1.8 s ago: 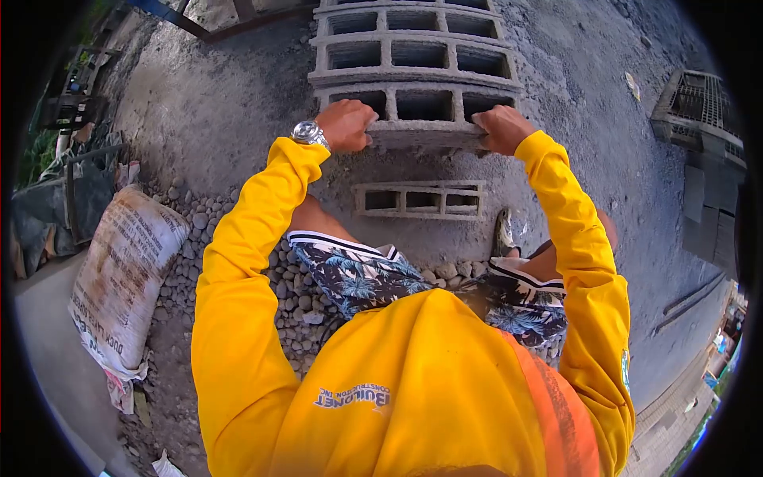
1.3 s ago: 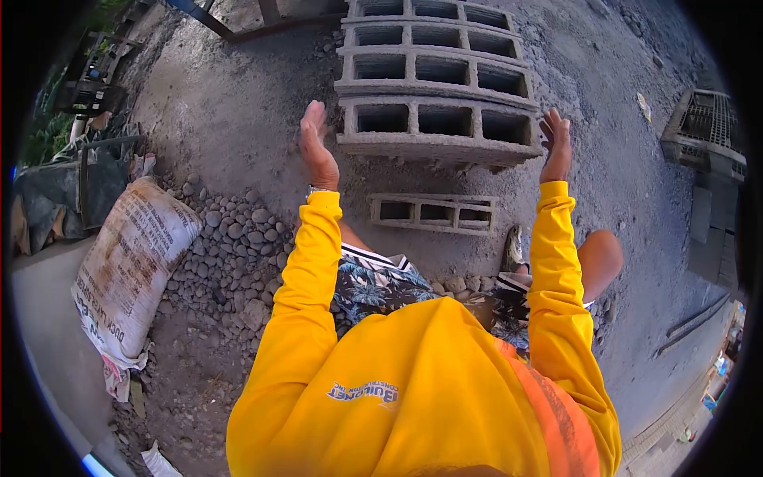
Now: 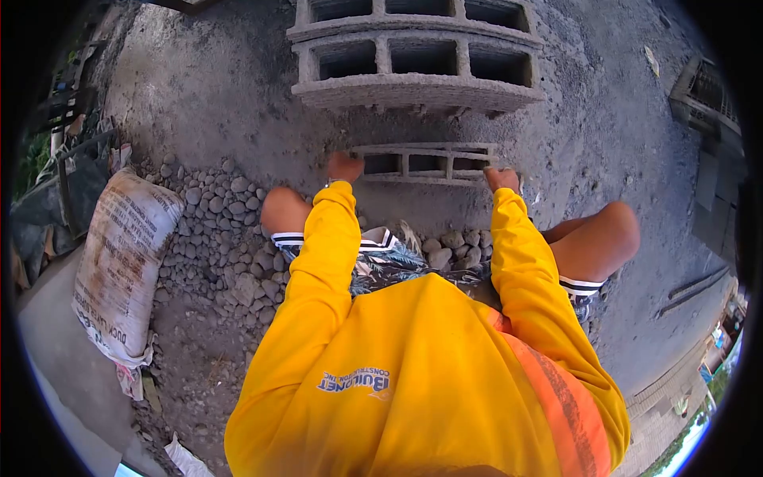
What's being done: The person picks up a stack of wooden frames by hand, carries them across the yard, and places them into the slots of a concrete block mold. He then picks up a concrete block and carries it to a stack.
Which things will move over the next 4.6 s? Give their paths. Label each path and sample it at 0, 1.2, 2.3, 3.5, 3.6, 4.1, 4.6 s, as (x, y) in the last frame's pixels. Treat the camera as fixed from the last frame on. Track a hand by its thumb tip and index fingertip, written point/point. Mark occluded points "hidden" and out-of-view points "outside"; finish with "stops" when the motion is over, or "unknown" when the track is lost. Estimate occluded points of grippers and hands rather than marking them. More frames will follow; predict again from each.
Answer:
left hand: (356, 156)/(345, 157) (363, 166)/(349, 166) (263, 56)/(284, 45) (241, 99)/(272, 80) (249, 105)/(272, 94) (299, 61)/(287, 65) (340, 167)/(329, 169)
right hand: (489, 163)/(501, 168) (488, 159)/(500, 158) (550, 56)/(553, 52) (598, 89)/(570, 70) (584, 91)/(563, 86) (536, 68)/(546, 76) (504, 158)/(513, 163)

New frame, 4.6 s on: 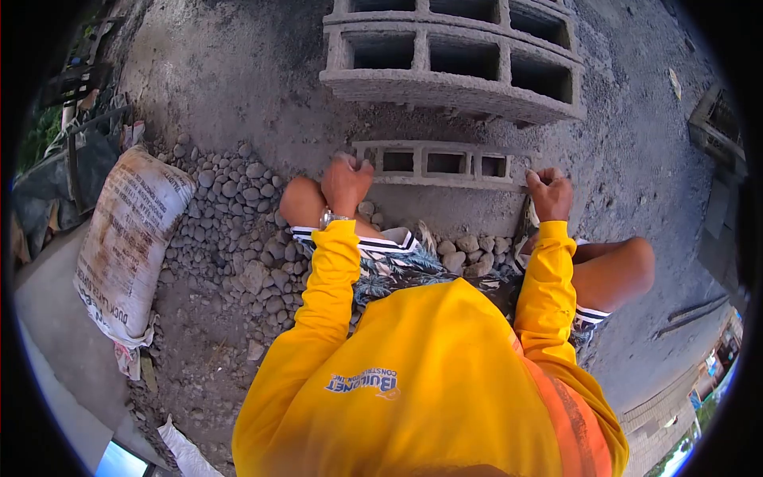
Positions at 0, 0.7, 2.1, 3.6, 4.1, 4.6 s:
gray three-hole concrete block: (441, 165) (442, 167) (516, 210) outside outside outside
left hand: (366, 163)/(354, 164) (383, 164)/(372, 162) (428, 232)/(416, 238) (349, 53)/(328, 91) (335, 47)/(316, 47) (335, 48)/(324, 50)
right hand: (531, 171)/(539, 177) (497, 171)/(511, 168) (588, 194)/(594, 190) outside outside outside

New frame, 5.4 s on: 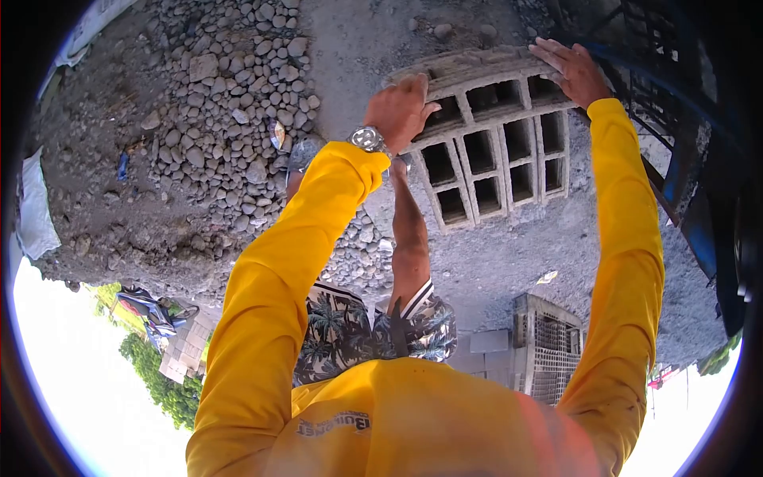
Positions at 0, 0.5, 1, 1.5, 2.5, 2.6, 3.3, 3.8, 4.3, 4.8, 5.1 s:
left hand: (423, 103)/(422, 80) (421, 108)/(422, 90) (396, 114)/(364, 108) (416, 115)/(396, 131) (304, 241)/(306, 242) (300, 258)/(305, 258) (380, 382)/(385, 377) (422, 383)/(423, 379) (403, 403)/(403, 399) (408, 385)/(409, 382) (399, 405)/(400, 402)
right hand: (561, 70)/(537, 45) (559, 70)/(540, 49) (566, 74)/(582, 59) (566, 78)/(578, 74) (502, 266)/(504, 266) (487, 274)/(491, 273) (324, 343)/(327, 331) (327, 359)/(322, 354) (342, 386)/(342, 382) (350, 390)/(348, 386) (349, 387)/(347, 383)

